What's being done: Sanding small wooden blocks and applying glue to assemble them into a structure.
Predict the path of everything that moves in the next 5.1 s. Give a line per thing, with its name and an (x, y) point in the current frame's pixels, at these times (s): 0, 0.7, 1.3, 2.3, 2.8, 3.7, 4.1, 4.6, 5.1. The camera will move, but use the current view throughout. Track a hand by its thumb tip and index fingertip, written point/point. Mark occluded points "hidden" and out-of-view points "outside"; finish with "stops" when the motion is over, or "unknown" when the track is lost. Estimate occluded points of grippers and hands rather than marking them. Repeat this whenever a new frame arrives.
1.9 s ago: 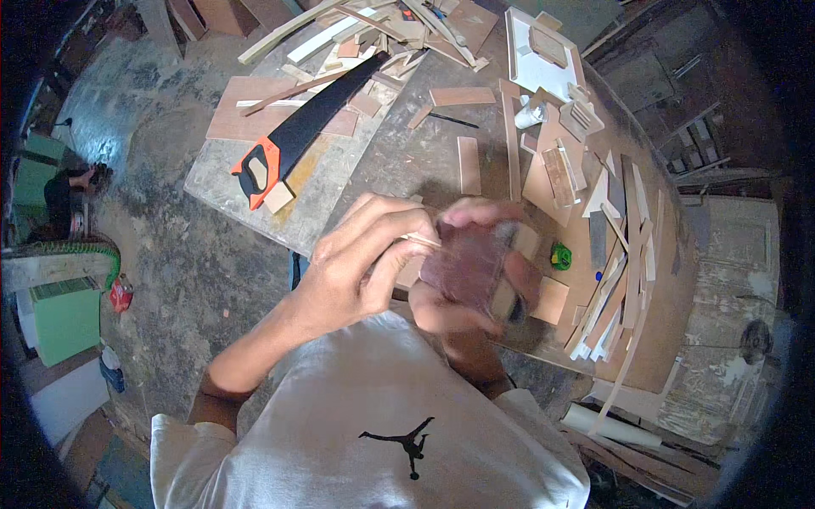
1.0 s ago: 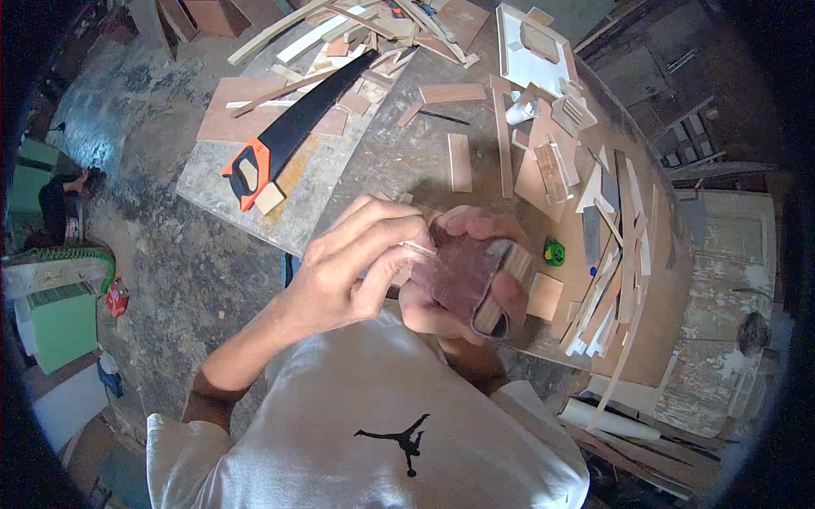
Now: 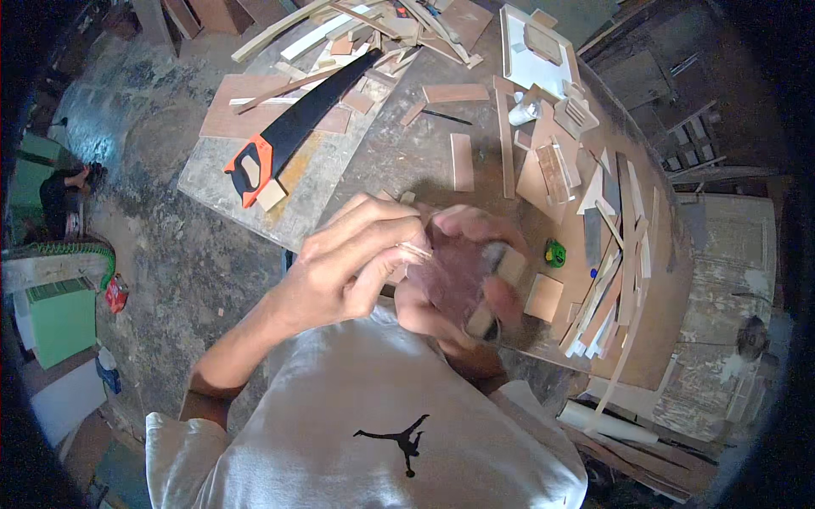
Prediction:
sandpaper-wrapped sanding block: (469, 277) (467, 275) (454, 255) (453, 261) (442, 245) (427, 219) (419, 218) (401, 222) (396, 226)
small pale wooden block: (415, 251) (415, 249) (414, 261) (412, 260) (404, 249) (378, 219) (315, 198) (272, 169) (283, 187)
left hand: (402, 256)/(414, 238) (405, 255)/(417, 237) (400, 255)/(415, 237) (398, 261)/(411, 243) (394, 253)/(406, 235) (367, 221)/(374, 206) (321, 205)/(319, 193) (279, 184)/(280, 156) (292, 206)/(283, 175)
right hand: (455, 287)/(445, 221) (459, 269)/(453, 213) (428, 278)/(438, 214) (421, 272)/(438, 222) (404, 271)/(428, 224) (413, 239)/(439, 197) (414, 240)/(425, 192) (418, 229)/(418, 184) (412, 232)/(409, 183)

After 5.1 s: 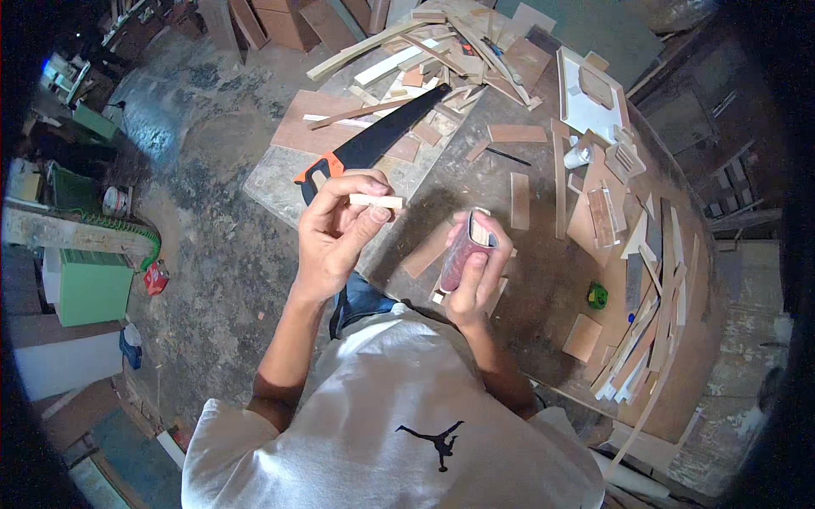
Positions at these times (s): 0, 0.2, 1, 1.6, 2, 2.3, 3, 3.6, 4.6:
sandpaper-wrapped sanding block: (466, 249) (467, 239) (512, 289) (504, 272) (506, 283) (495, 260) (497, 242) (507, 266) (542, 287)
small pale wooden block: (376, 201) (390, 213) (466, 260) (473, 272) (470, 265) (466, 263) (454, 225) (473, 256) (519, 286)
left hand: (381, 219)/(377, 190) (395, 231)/(393, 203) (461, 267)/(472, 251) (458, 268)/(472, 252) (453, 265)/(467, 247) (455, 264)/(469, 246) (450, 242)/(458, 221) (460, 263)/(471, 247) (499, 278)/(520, 275)
right hand: (481, 256)/(480, 213) (475, 248)/(478, 202) (482, 347)/(553, 252) (481, 345)/(537, 256) (475, 338)/(528, 252) (470, 326)/(530, 243) (497, 260)/(519, 205) (488, 321)/(546, 236) (536, 315)/(561, 262)

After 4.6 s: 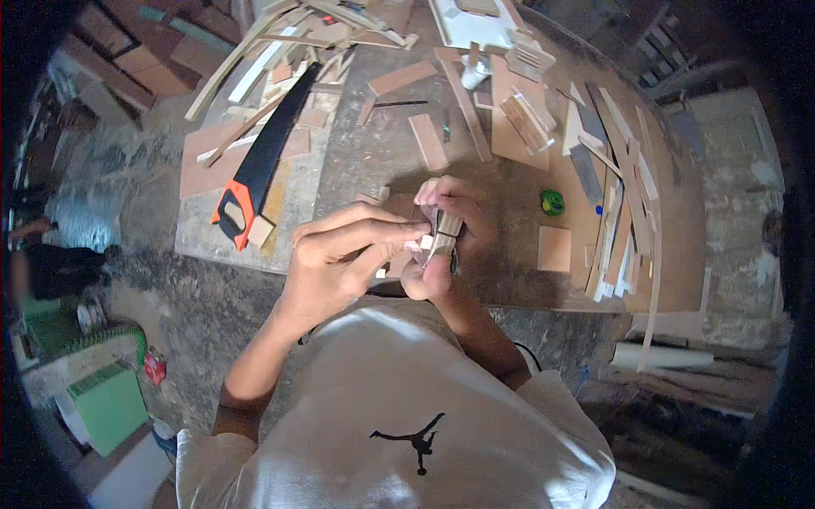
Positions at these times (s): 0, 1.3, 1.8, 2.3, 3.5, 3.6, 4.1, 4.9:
sandpaper-wrapped sanding block: (442, 237) (532, 320) (473, 276) (356, 242) (385, 212) (387, 216) (396, 222) (394, 224)
small pale wooden block: (424, 242) (517, 296) (451, 260) (334, 248) (365, 225) (367, 224) (374, 231) (372, 223)
left hand: (398, 243)/(419, 230) (494, 288)/(517, 284) (430, 259)/(445, 245) (322, 249)/(327, 230) (350, 235)/(355, 216) (352, 234)/(358, 216) (357, 237)/(362, 215) (356, 227)/(360, 211)
right hand: (445, 271)/(457, 198) (517, 316)/(546, 286) (454, 287)/(482, 232) (343, 258)/(346, 202) (378, 229)/(379, 173) (386, 234)/(382, 176) (387, 237)/(383, 179) (386, 245)/(380, 182)

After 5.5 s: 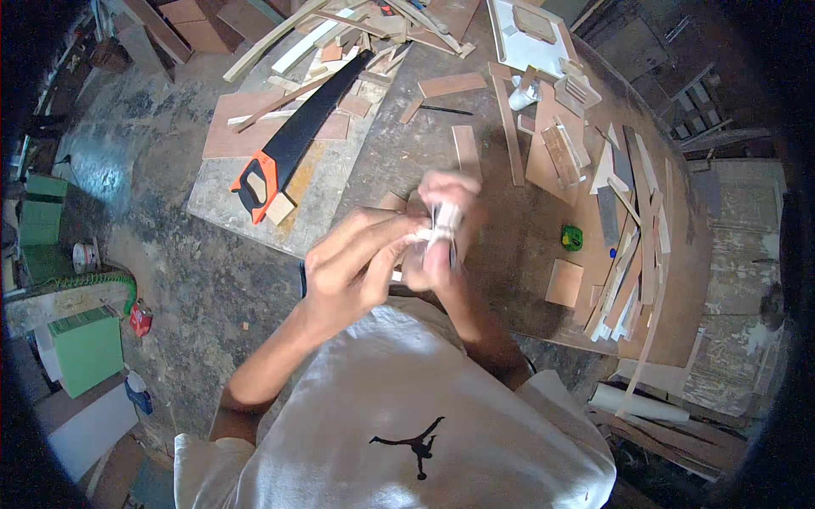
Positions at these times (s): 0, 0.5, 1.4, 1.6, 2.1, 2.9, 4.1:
sandpaper-wrapped sanding block: (442, 232) (441, 224) (437, 234) (439, 235) (440, 233) (436, 215) (441, 218)
small pale wooden block: (422, 234) (418, 235) (408, 229) (409, 224) (409, 223) (413, 230) (419, 229)
right hand: (433, 253)/(437, 194) (432, 261)/(433, 200) (430, 245)/(424, 188) (426, 241)/(428, 186) (437, 244)/(434, 189) (431, 241)/(435, 186) (434, 225)/(437, 184)

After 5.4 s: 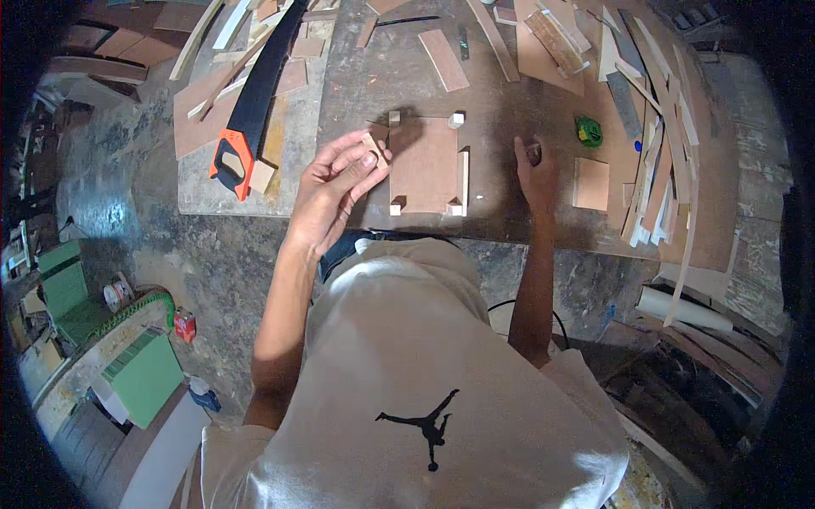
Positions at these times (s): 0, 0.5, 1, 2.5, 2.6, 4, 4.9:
sandpaper-wrapped sanding block: (532, 154) (446, 114) (462, 135) (468, 133) (469, 133) (431, 125) (405, 129)
small pale wooden block: (374, 150) (410, 145) (439, 153) (436, 136) (437, 138) (399, 135) (396, 147)
left hand: (365, 160)/(368, 135) (405, 163)/(397, 139) (422, 167)/(424, 146) (424, 146)/(429, 131) (422, 144)/(427, 129) (383, 143)/(387, 112) (380, 165)/(381, 142)
right hand: (518, 141)/(535, 135) (444, 114)/(437, 98) (465, 140)/(440, 105) (465, 130)/(455, 92) (465, 130)/(455, 93) (455, 113)/(435, 92) (425, 125)/(400, 97)

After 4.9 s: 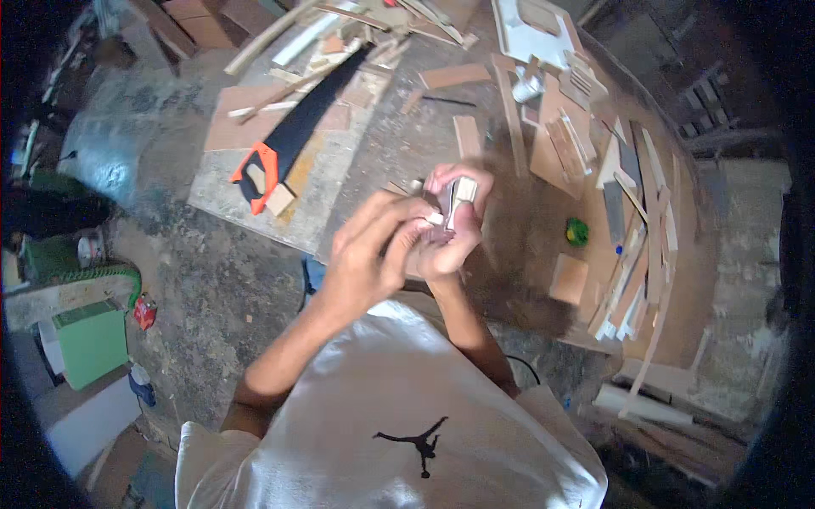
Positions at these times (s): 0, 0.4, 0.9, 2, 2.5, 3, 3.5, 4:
sandpaper-wrapped sanding block: (453, 207) (348, 205) (236, 230) (310, 232) (331, 217) (525, 244) (525, 252) (525, 252)
small pale wooden block: (433, 218) (345, 203) (259, 221) (311, 231) (320, 232) (338, 232) (355, 219) (354, 199)
left hand: (416, 228)/(423, 210) (337, 217)/(339, 201) (260, 231)/(249, 218) (302, 238)/(297, 223) (312, 234)/(306, 223) (333, 233)/(337, 223) (347, 220)/(352, 210) (347, 199)/(351, 187)
right hand: (463, 208)/(446, 179) (369, 195)/(356, 154) (264, 211)/(262, 174) (312, 239)/(304, 194) (325, 222)/(323, 190) (512, 231)/(519, 235) (459, 209)/(464, 198) (421, 153)/(425, 148)

